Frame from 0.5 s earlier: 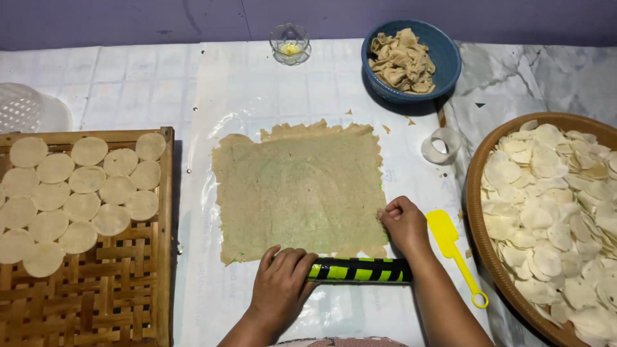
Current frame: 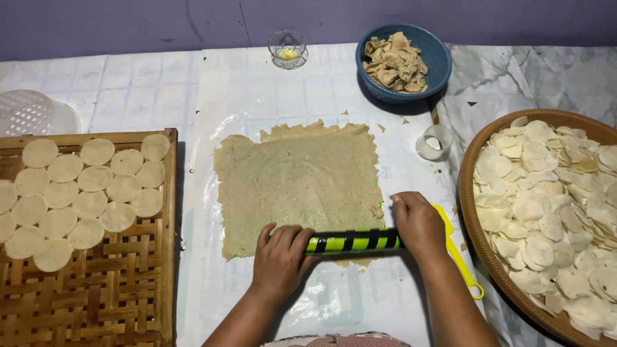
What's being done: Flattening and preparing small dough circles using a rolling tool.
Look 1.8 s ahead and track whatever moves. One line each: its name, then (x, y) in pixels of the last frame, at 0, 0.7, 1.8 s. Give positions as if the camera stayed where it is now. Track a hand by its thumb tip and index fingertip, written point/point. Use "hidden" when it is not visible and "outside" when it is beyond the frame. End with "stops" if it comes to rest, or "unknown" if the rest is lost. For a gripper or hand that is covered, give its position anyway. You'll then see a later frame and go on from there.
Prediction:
green and black striped rolling pin: (347, 241) (357, 192) (354, 210)
left hand: (315, 254)/(311, 230) (340, 173)/(328, 151) (331, 201)/(325, 178)
right hand: (398, 201)/(397, 201) (386, 164)/(388, 146) (378, 191)/(386, 173)

